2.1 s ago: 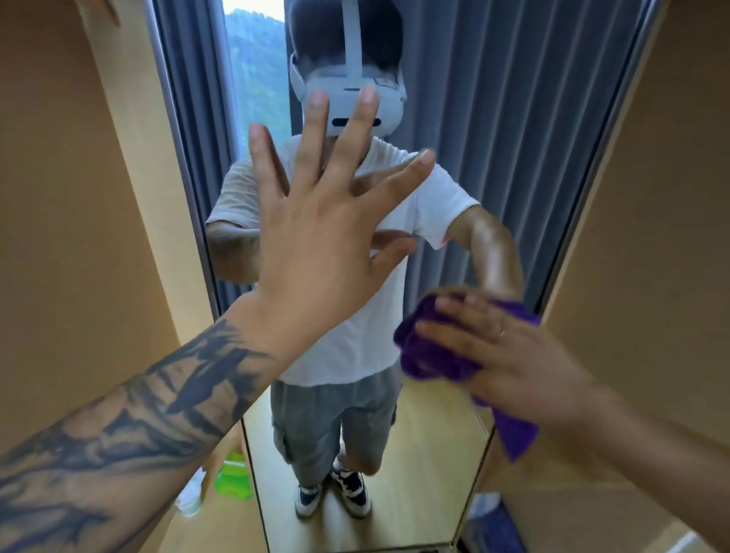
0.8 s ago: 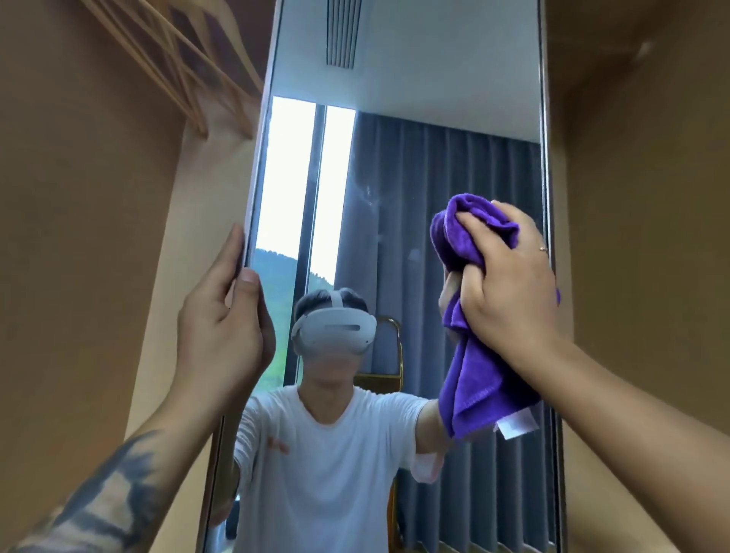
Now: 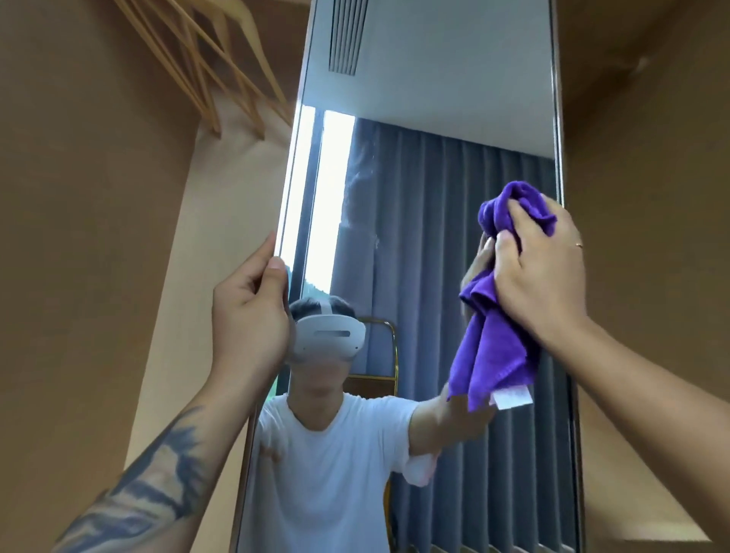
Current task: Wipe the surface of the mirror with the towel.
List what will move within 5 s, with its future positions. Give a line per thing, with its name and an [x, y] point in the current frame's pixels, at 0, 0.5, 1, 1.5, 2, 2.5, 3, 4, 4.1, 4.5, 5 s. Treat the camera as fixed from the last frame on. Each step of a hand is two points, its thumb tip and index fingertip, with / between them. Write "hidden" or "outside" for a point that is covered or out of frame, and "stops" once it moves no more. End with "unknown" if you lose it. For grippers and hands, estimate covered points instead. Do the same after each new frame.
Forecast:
purple towel: [502, 296] [372, 258] [363, 296] [398, 242] [364, 374] [397, 317] [521, 301] [390, 398] [386, 345] [379, 415] [427, 401]
left hand: [273, 262]/[273, 234] [276, 259]/[279, 229] [276, 271]/[284, 241] [273, 264]/[276, 228] [259, 293]/[286, 286] [256, 305]/[291, 283] [267, 313]/[282, 297] [242, 312]/[273, 292] [240, 313]/[275, 293] [229, 334]/[272, 313] [241, 340]/[277, 322]
right hand: [508, 231]/[508, 200] [324, 195]/[313, 169] [321, 259]/[303, 229] [352, 187]/[339, 160] [319, 370]/[305, 345] [346, 272]/[339, 242] [519, 230]/[520, 204] [345, 386]/[324, 379] [332, 311]/[313, 290] [337, 392]/[328, 400] [385, 374]/[362, 380]

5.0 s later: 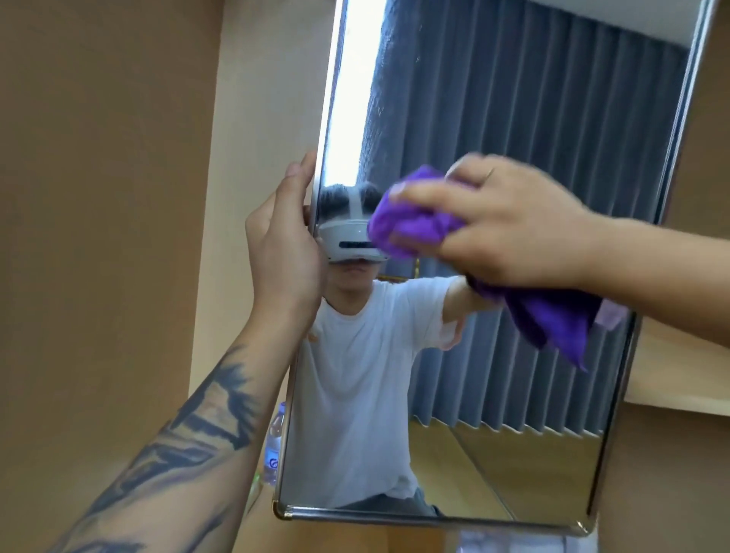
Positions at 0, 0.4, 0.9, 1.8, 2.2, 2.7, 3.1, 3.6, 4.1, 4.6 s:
purple towel: [485, 257] [506, 293] [550, 259] [593, 277] [623, 289] [649, 280] [648, 302] [528, 293] [415, 333] [429, 322]
left hand: [297, 172]/[332, 160] [310, 172]/[343, 185] [356, 204]/[312, 159] [372, 235]/[308, 170] [375, 237]/[315, 169] [304, 221]/[298, 185] [306, 221]/[302, 178] [311, 219]/[308, 172] [308, 262]/[311, 218] [295, 315]/[299, 274]
right hand: [441, 229]/[417, 234] [464, 274]/[447, 278] [499, 222]/[483, 207] [549, 241]/[531, 221] [593, 238]/[569, 215] [633, 234]/[622, 196] [624, 255]/[611, 222] [495, 248]/[476, 215] [388, 306]/[354, 301] [379, 277]/[362, 277]

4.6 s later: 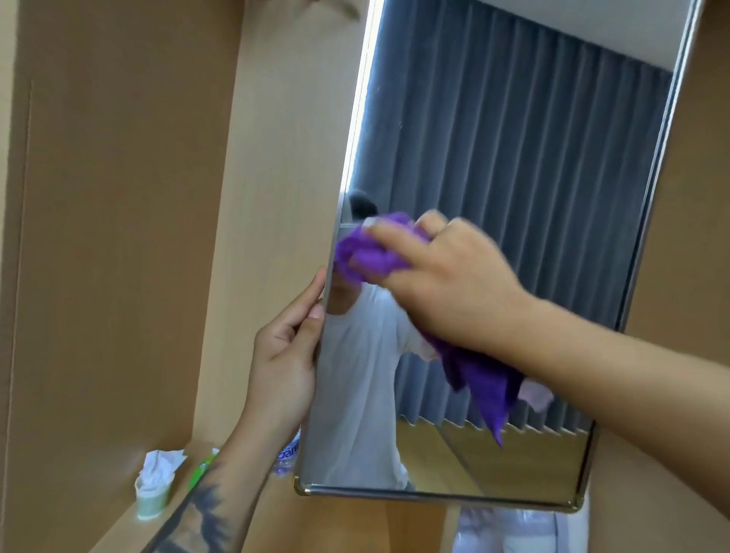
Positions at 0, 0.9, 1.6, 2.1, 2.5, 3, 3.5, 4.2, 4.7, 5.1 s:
purple towel: [439, 314] [443, 329] [421, 408] [470, 381] [505, 373] [528, 356] [531, 405] [621, 372] [618, 427] [591, 437]
left hand: [320, 304]/[326, 268] [317, 318]/[321, 280] [316, 322]/[322, 286] [323, 326]/[319, 290] [329, 326]/[312, 288] [330, 320]/[310, 287] [327, 321]/[306, 288] [327, 321]/[307, 288] [328, 323]/[307, 287] [330, 324]/[314, 289]
right hand: [396, 273]/[380, 273] [408, 269]/[393, 241] [392, 382]/[366, 380] [439, 346]/[409, 339] [475, 333]/[449, 315] [508, 318]/[484, 291] [515, 367]/[485, 346] [612, 337]/[586, 306] [608, 396]/[577, 363] [579, 399]/[552, 370]

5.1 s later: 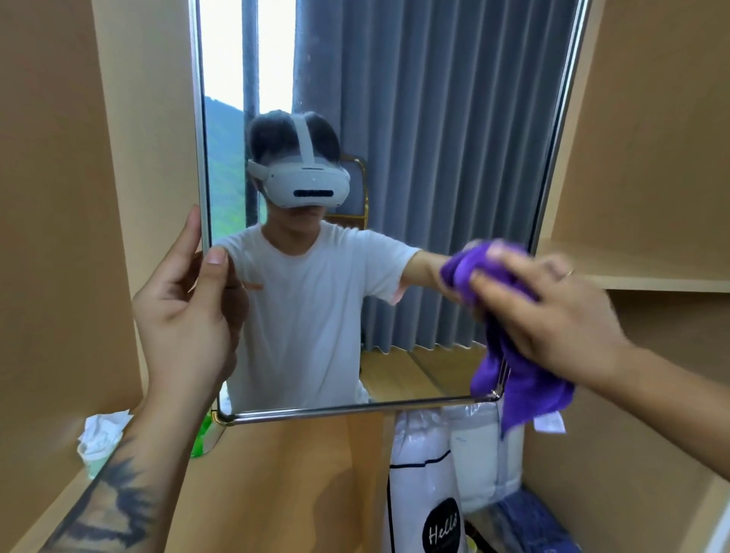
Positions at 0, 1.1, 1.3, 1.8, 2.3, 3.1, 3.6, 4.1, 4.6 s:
purple towel: [509, 331] [494, 338] [470, 396] [434, 373] [370, 331] [285, 342] [275, 398] [280, 431] [311, 453]
left hand: [214, 247]/[187, 206] [207, 294]/[184, 252] [209, 298]/[184, 260] [210, 310]/[195, 272] [206, 316]/[191, 276] [184, 329]/[204, 277] [188, 330]/[207, 287] [212, 337]/[205, 290] [205, 320]/[197, 288]
right hand: [500, 298]/[473, 272] [485, 306]/[464, 275] [453, 371]/[421, 350] [415, 335]/[389, 317] [357, 288]/[335, 266] [269, 296]/[242, 277] [260, 366]/[231, 345] [265, 401]/[238, 389] [287, 417]/[267, 417]

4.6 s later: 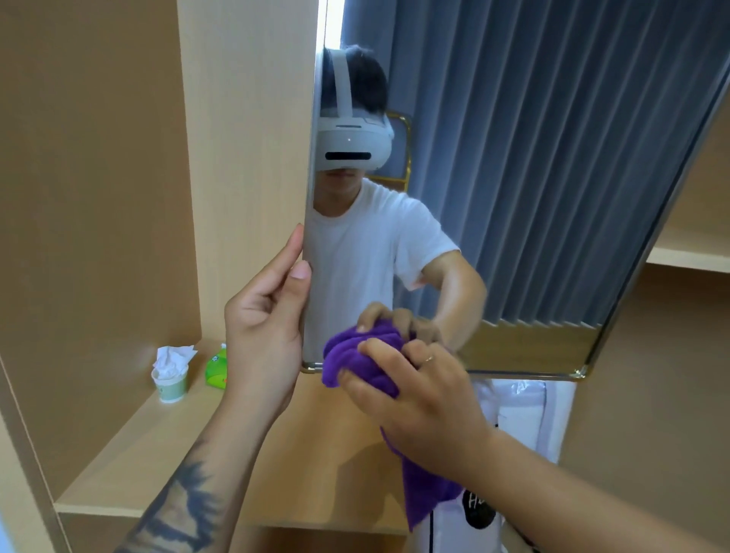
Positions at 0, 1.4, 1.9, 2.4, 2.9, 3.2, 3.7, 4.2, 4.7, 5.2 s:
purple towel: [394, 405] [465, 362] [479, 382] [499, 412] [518, 409] [528, 404] [557, 417] [585, 418] [600, 378] [575, 379]
left hand: [304, 261]/[297, 227] [301, 264]/[291, 228] [303, 265]/[284, 229] [305, 267]/[289, 229] [308, 267]/[292, 230] [302, 264]/[291, 232] [296, 267]/[291, 233] [300, 263]/[294, 233] [298, 263]/[289, 232] [300, 269]/[282, 239]
right hand: [371, 368]/[348, 365] [462, 334]/[438, 312] [474, 365]/[449, 342] [487, 390]/[459, 374] [511, 385]/[485, 369] [521, 392]/[501, 371] [553, 397]/[527, 369] [577, 388]/[557, 363] [597, 343]/[590, 318] [576, 353]/[570, 327]

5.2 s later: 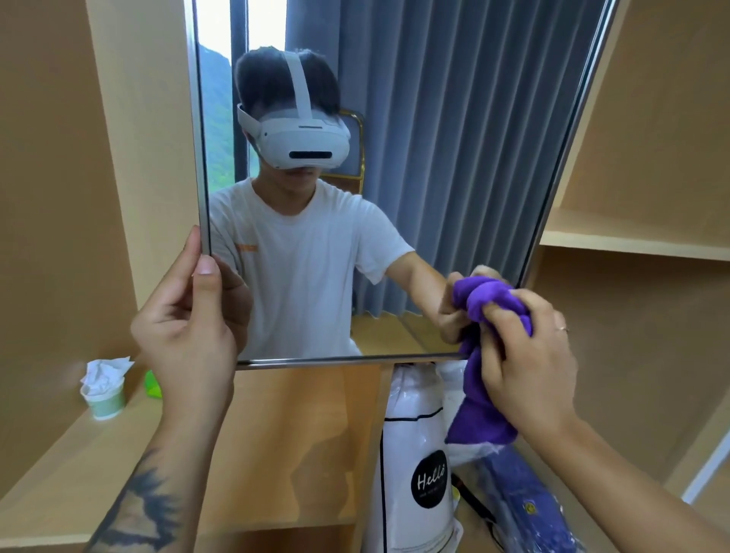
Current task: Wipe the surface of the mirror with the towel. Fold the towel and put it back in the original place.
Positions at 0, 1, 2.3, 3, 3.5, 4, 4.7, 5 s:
purple towel: [486, 356] [414, 371] [342, 514] outside outside outside outside outside
left hand: [204, 267]/[184, 237] [200, 258]/[186, 227] [324, 507]/[334, 511] outside outside outside [323, 538]/[325, 539] [310, 476]/[321, 519]
right hand: [487, 332]/[481, 308] [402, 342]/[377, 328] [325, 513]/[342, 471] outside outside outside [476, 497]/[460, 478] outside/[490, 503]

